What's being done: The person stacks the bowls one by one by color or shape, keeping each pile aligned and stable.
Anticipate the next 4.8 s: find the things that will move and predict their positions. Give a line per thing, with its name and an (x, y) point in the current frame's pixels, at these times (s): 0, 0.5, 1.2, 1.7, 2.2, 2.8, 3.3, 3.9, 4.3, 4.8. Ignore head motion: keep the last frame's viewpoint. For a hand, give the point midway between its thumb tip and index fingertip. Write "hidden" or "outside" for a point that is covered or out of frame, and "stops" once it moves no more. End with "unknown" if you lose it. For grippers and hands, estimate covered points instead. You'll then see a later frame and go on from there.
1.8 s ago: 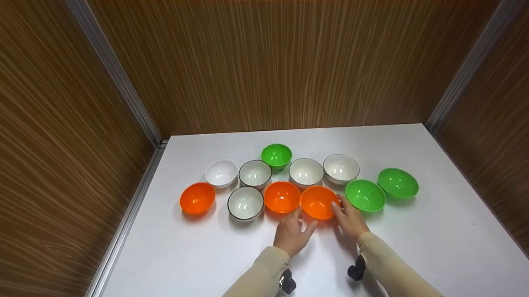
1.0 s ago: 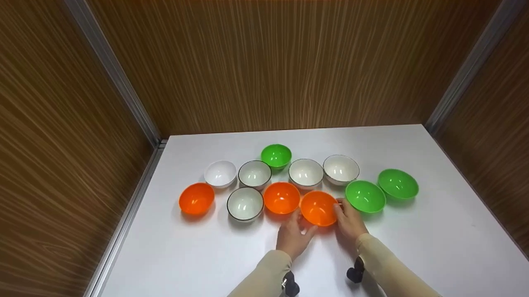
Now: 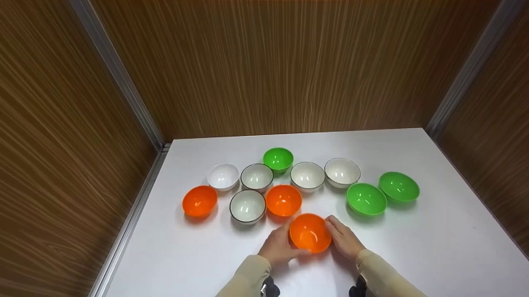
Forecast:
left hand: (306, 229) (300, 231) (302, 233) (303, 234) (302, 235) (296, 229) (293, 224) (295, 226) stops
right hand: (328, 221) (325, 228) (322, 223) (319, 236) (321, 232) (361, 215) (386, 207) (384, 204) (385, 205) (381, 207)

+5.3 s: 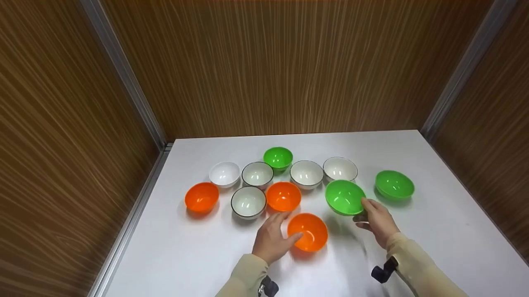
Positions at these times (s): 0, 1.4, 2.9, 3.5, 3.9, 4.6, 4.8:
green plastic bowl: (345, 197) (312, 220) (309, 229) stops
left hand: (301, 219) (306, 220) (305, 228) stops
right hand: (364, 198) (332, 210) (326, 216) stops

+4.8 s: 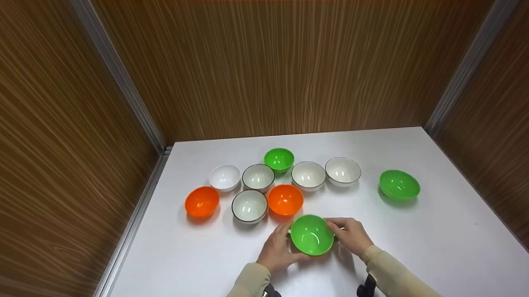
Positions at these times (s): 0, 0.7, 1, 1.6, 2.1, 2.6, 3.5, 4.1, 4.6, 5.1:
plain white bowl: (225, 177) (225, 177) (225, 177) (225, 177) (225, 177) (227, 175) (227, 174) (227, 174) (226, 171) (248, 168)
left hand: (307, 234) (290, 219) (262, 194) (229, 176) (229, 176) (230, 177) (230, 176) (230, 175) (230, 172) (251, 170)
right hand: (328, 219) (341, 215) (345, 215) (349, 216) (346, 216) (343, 214) (342, 216) (341, 212) (328, 195) (317, 200)

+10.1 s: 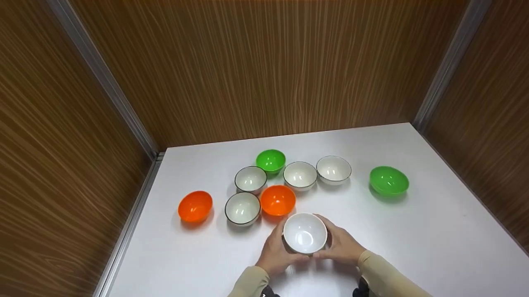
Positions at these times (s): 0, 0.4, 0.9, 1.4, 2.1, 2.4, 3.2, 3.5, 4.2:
plain white bowl: (305, 233) (308, 236) (309, 237) (312, 225) (305, 218) (305, 218) (301, 229) stops
left hand: (304, 232) (304, 233) (304, 232) (304, 234) (303, 232) (304, 233) (278, 214) (279, 210) (277, 209)
right hand: (317, 232) (317, 233) (316, 233) (318, 233) (317, 233) (317, 233) (325, 219) (328, 220) (319, 231)

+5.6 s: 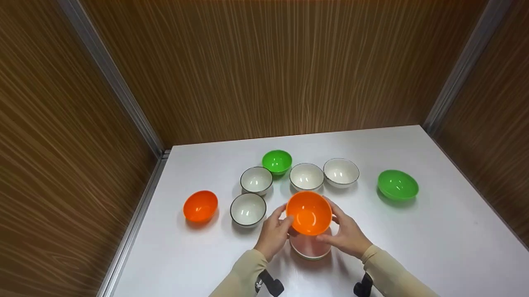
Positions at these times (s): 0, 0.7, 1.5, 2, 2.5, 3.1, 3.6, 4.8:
orange plastic bowl: (309, 213) (310, 218) (312, 226) (311, 232) (310, 223) stops
left hand: (296, 208) (305, 221) (306, 232) (307, 236) (307, 225) (306, 224) (307, 225) (285, 214)
right hand: (322, 214) (324, 218) (324, 226) (323, 231) (322, 223) stops

